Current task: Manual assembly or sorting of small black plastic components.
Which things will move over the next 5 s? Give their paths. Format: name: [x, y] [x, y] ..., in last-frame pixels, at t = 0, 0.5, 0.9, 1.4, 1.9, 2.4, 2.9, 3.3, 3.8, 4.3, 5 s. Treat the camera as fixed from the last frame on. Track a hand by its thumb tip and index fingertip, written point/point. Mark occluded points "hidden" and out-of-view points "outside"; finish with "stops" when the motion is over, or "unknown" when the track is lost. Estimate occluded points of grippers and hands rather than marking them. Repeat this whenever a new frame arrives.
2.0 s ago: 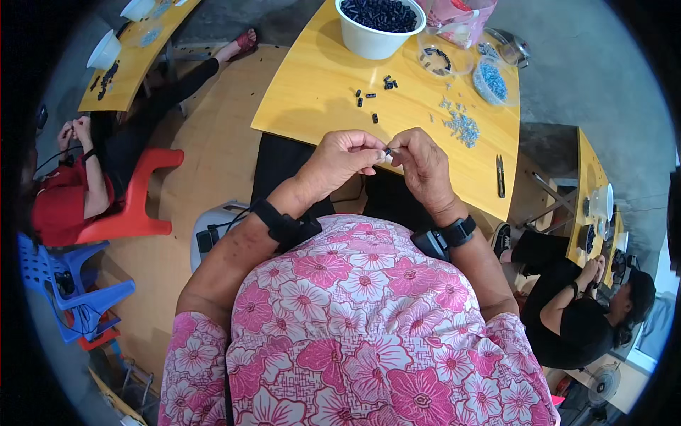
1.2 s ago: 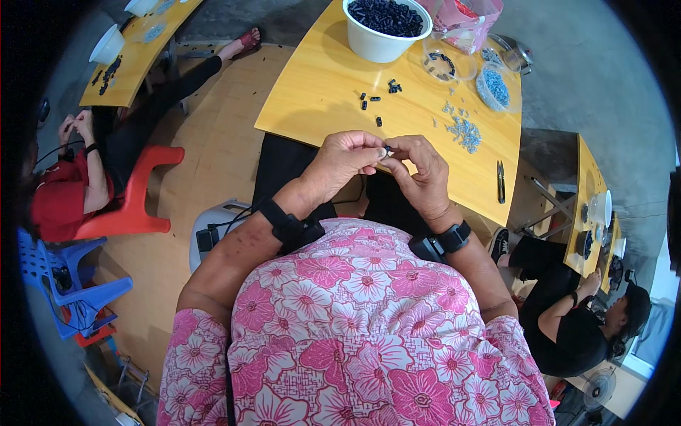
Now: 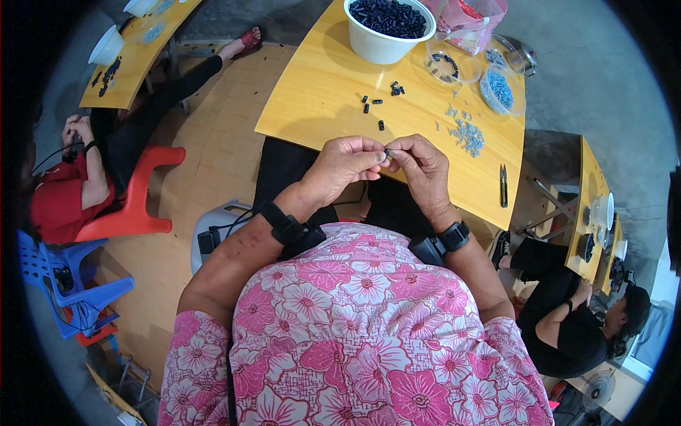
black plastic housing: [385, 154] [385, 152] [384, 151] [386, 154] [384, 153] [371, 145] stops
small black plastic plug: hidden hidden hidden hidden hidden hidden hidden [401, 108] [408, 108] [415, 108] [406, 122]
left hand: [378, 153]/[385, 152] [377, 152]/[384, 153] [377, 148]/[386, 151] [376, 149]/[386, 151] [379, 153]/[384, 154] [367, 147]/[366, 147] stops
right hand: [394, 153]/[391, 151] [389, 160]/[390, 149] [383, 161]/[389, 146] [384, 162]/[389, 149] [385, 161]/[388, 152] [414, 99]/[412, 90] [404, 98]/[404, 93] [409, 99]/[407, 97] [405, 97]/[409, 98] [424, 104]/[424, 104] [410, 127]/[402, 120]

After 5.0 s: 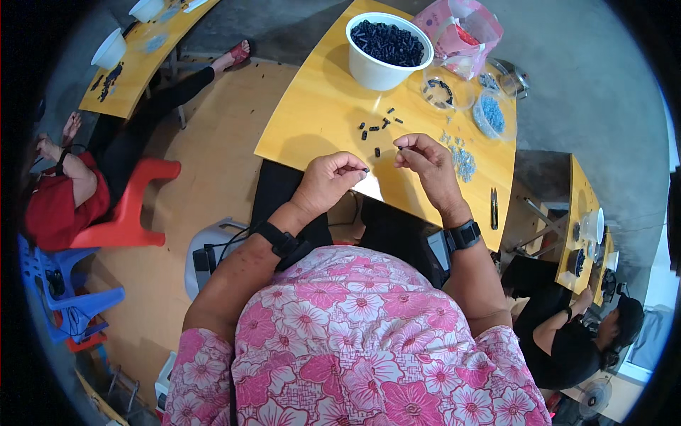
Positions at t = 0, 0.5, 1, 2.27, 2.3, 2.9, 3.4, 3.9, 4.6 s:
black plastic housing: [366, 170] [371, 184] [374, 189] [366, 185] stops
small black plastic plug: [401, 148] [384, 180] [379, 188] hidden hidden [368, 177] [367, 180] stops
left hand: [362, 175]/[364, 172] [366, 187]/[371, 183] [368, 194]/[373, 189] [366, 191]/[367, 188] stops
right hand: [405, 153]/[398, 146] [389, 178]/[381, 171] [386, 186]/[377, 177] [378, 187]/[374, 181] [378, 186]/[374, 181] [377, 183]/[367, 172] [376, 179]/[367, 174] [373, 176]/[364, 176] [374, 179]/[372, 179]

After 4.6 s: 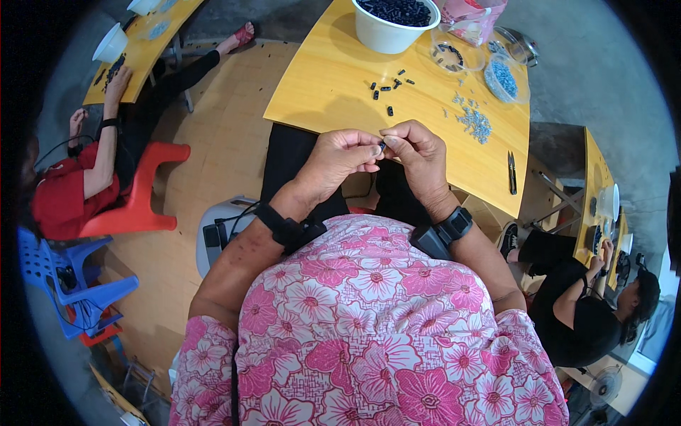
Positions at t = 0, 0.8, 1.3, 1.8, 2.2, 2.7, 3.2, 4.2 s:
black plastic housing: [381, 147] [381, 148] [381, 151] [379, 148] [379, 142] [390, 148] [414, 168] [407, 181]
small black plastic plug: [383, 144] [383, 145] [383, 147] [381, 144] [380, 137] hidden hidden [412, 183]
left hand: [376, 148]/[383, 147] [376, 148]/[382, 146] [376, 149]/[383, 149] [371, 148]/[376, 146] [373, 142]/[379, 144] [381, 147]/[390, 146] [404, 162]/[414, 165] [399, 178]/[406, 174]
right hand: [388, 138]/[386, 138] [388, 146]/[383, 137] [389, 147]/[386, 142] [374, 160]/[382, 138] [377, 154]/[384, 132] [382, 160]/[391, 136] [403, 177]/[418, 156] [415, 173]/[414, 167]

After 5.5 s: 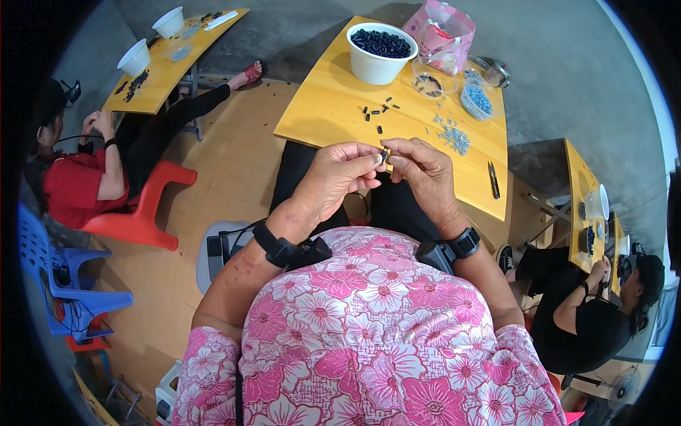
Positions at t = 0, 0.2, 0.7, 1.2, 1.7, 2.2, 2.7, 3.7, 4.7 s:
black plastic housing: [383, 157] [384, 156] [385, 164] [386, 170] [389, 167] [389, 167] [391, 168] hidden hidden
left hand: [375, 156]/[382, 157] [376, 155]/[383, 158] [379, 159]/[386, 162] [380, 163]/[387, 167] [395, 179]/[394, 149] [400, 183]/[394, 152] [405, 183]/[393, 153] [363, 171]/[373, 143] [357, 167]/[363, 153]
right hand: [393, 162]/[385, 145] [386, 172]/[385, 147] [384, 176]/[386, 153] [382, 181]/[386, 158] [387, 174]/[390, 154] [389, 174]/[387, 158] [389, 178]/[386, 156] [488, 239]/[490, 234] [383, 138]/[388, 136]

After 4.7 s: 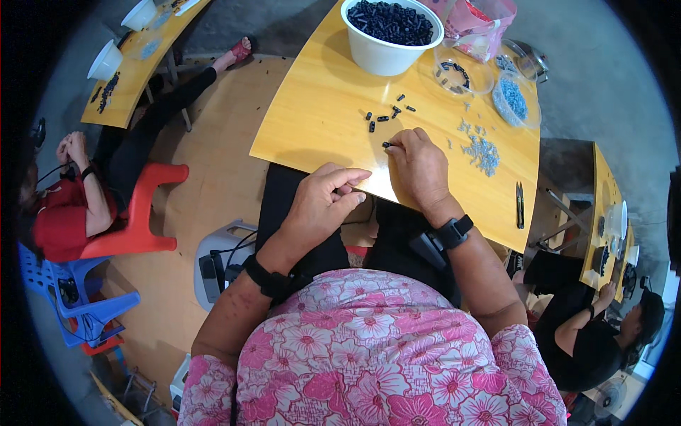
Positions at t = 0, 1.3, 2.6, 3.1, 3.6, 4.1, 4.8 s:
black plastic housing: [386, 145] [415, 243] [389, 198] [391, 200] [402, 200] [401, 211] [402, 215]
tiny translucent blue insert: hidden hidden [448, 146] [444, 153] [416, 177] [406, 202] [404, 207]
left hand: [357, 197]/[365, 177] [399, 229]/[405, 222] [378, 203]/[384, 200] [381, 205]/[386, 201] [392, 203]/[395, 200] [394, 212]/[396, 208] [397, 213]/[396, 212]
right hand: [392, 149]/[399, 146] [419, 229]/[417, 222] [455, 152]/[455, 150] [453, 156]/[452, 156] [424, 181]/[426, 178] [416, 204]/[416, 198] [410, 214]/[407, 208]

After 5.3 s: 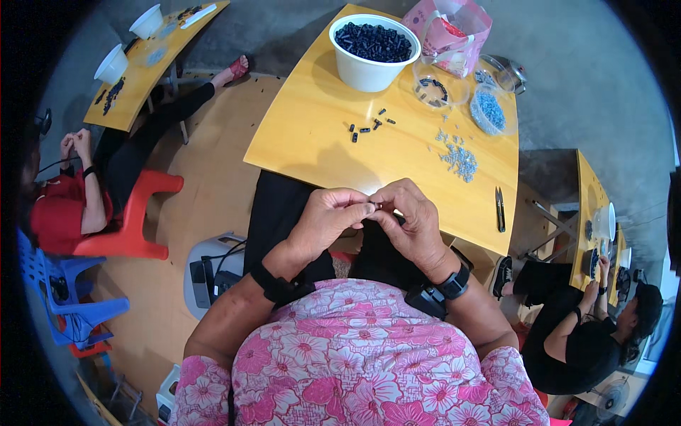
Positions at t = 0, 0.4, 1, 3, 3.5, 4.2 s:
black plastic housing: [376, 206] [363, 191] [360, 196] [380, 229] [378, 227] [374, 221]
small black plastic plug: [390, 121] [390, 121] [392, 125] [383, 227] [379, 227] [373, 220]
left hand: [370, 206]/[375, 209] [360, 196]/[365, 194] [359, 200]/[364, 199] [375, 241]/[381, 232] [375, 240]/[379, 233] [370, 230]/[375, 226]
right hand: [380, 213]/[377, 199] [409, 139]/[402, 129] [397, 129]/[391, 124] [392, 219]/[381, 212] [389, 217]/[382, 214] [368, 237]/[373, 206]

